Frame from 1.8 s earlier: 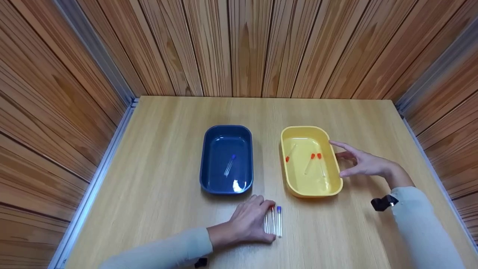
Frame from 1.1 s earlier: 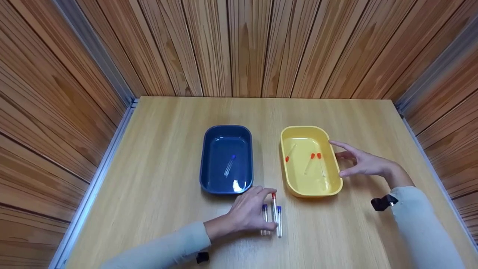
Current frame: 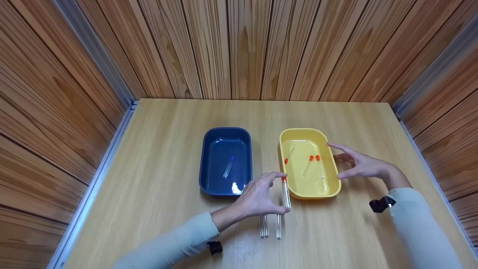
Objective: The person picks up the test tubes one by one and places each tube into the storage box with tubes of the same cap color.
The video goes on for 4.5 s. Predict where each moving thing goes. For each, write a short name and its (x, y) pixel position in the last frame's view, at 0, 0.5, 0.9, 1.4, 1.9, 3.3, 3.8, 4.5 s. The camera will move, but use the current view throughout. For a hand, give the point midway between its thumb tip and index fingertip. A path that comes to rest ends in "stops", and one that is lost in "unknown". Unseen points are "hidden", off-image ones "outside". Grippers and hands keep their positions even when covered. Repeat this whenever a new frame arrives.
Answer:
clear test tube with red cap: (286, 192) (294, 181) (302, 172) (318, 161) (324, 151) (318, 150) stops
left hand: (293, 192) (301, 180) (308, 171) (323, 162) (329, 151) (325, 153) stops

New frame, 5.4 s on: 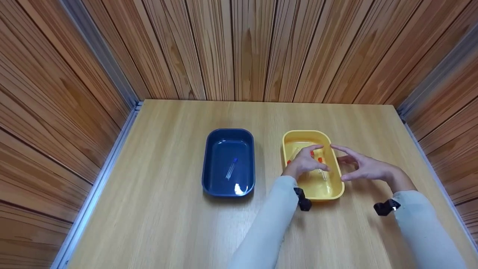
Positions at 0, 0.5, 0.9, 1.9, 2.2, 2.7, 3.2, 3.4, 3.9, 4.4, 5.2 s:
left hand: (331, 158) (331, 159) (330, 158) (324, 156) (317, 156) (293, 153) (273, 156) (264, 153) (243, 147) (224, 143) (211, 142)

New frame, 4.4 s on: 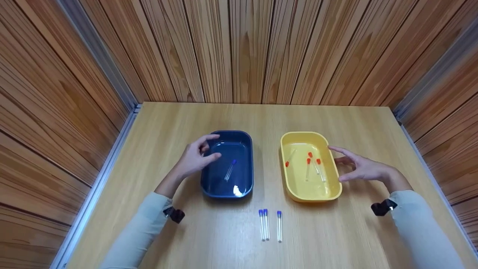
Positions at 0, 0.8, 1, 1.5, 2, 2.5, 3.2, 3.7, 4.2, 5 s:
left hand: (223, 145) (210, 144) (208, 144) (208, 149) (207, 155) stops

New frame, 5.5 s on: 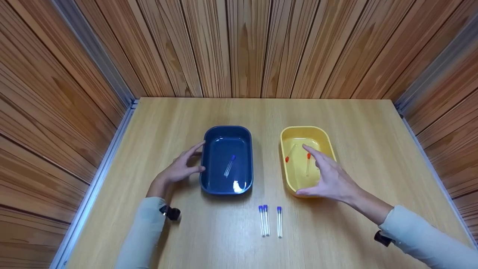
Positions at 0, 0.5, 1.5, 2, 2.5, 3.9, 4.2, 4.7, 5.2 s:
clear test tube with blue cap: (279, 222) (279, 222) (279, 222) (279, 222) (279, 222) (279, 225) (277, 222) (274, 204) (266, 185)
right hand: (302, 169) (290, 186) (280, 216) (281, 218) (281, 222) (280, 228) (279, 224) (274, 206) (266, 187)

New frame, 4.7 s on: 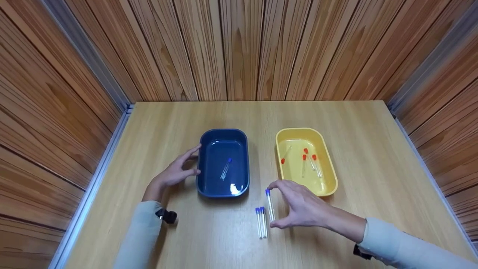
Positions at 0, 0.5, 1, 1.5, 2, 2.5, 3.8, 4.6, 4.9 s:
clear test tube with blue cap: (270, 205) (262, 186) (253, 177) (242, 170) (229, 162) (218, 160) (211, 153) stops
right hand: (271, 207) (262, 188) (255, 179) (244, 171) (232, 163) (221, 161) (213, 154) stops

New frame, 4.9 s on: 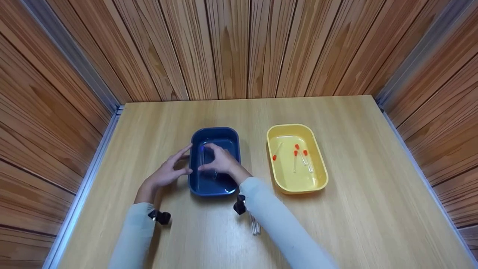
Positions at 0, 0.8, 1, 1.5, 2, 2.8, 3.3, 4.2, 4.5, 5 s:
right hand: (205, 156) (205, 156) (204, 153) (205, 153) (211, 158) (235, 187) (250, 207) (260, 219) stops

